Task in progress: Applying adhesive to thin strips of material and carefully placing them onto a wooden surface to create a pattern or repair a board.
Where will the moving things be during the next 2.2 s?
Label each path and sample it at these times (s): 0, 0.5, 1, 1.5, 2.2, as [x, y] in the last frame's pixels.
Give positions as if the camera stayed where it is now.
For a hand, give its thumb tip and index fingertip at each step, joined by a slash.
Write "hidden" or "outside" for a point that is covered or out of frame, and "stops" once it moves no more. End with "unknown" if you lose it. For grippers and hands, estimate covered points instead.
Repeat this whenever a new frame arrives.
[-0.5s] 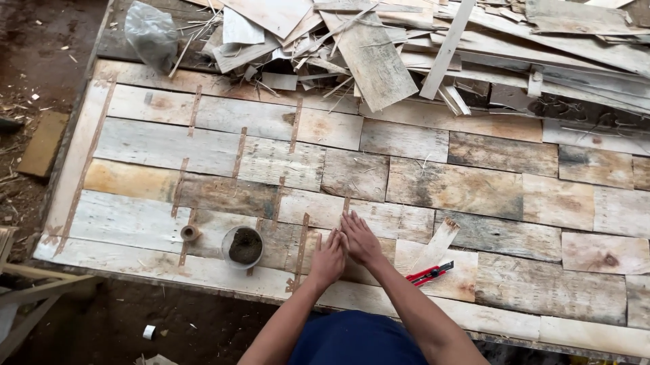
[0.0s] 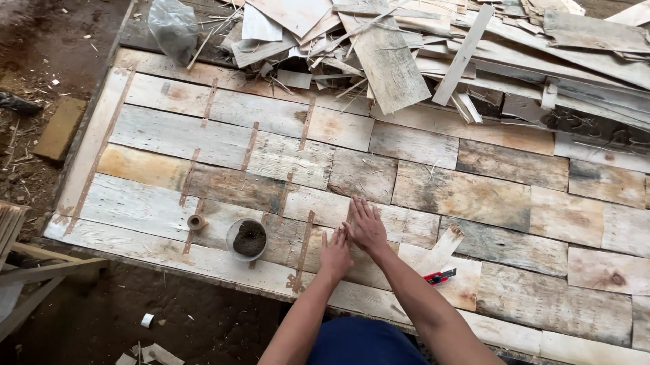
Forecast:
left hand: [350, 261]/[349, 236] [343, 251]/[349, 233] [344, 249]/[349, 236] [342, 235]/[344, 222] [339, 214]/[339, 196]
right hand: [341, 223]/[351, 199] [347, 213]/[351, 196] [353, 210]/[351, 195] [377, 169]/[386, 153] [443, 76]/[448, 74]

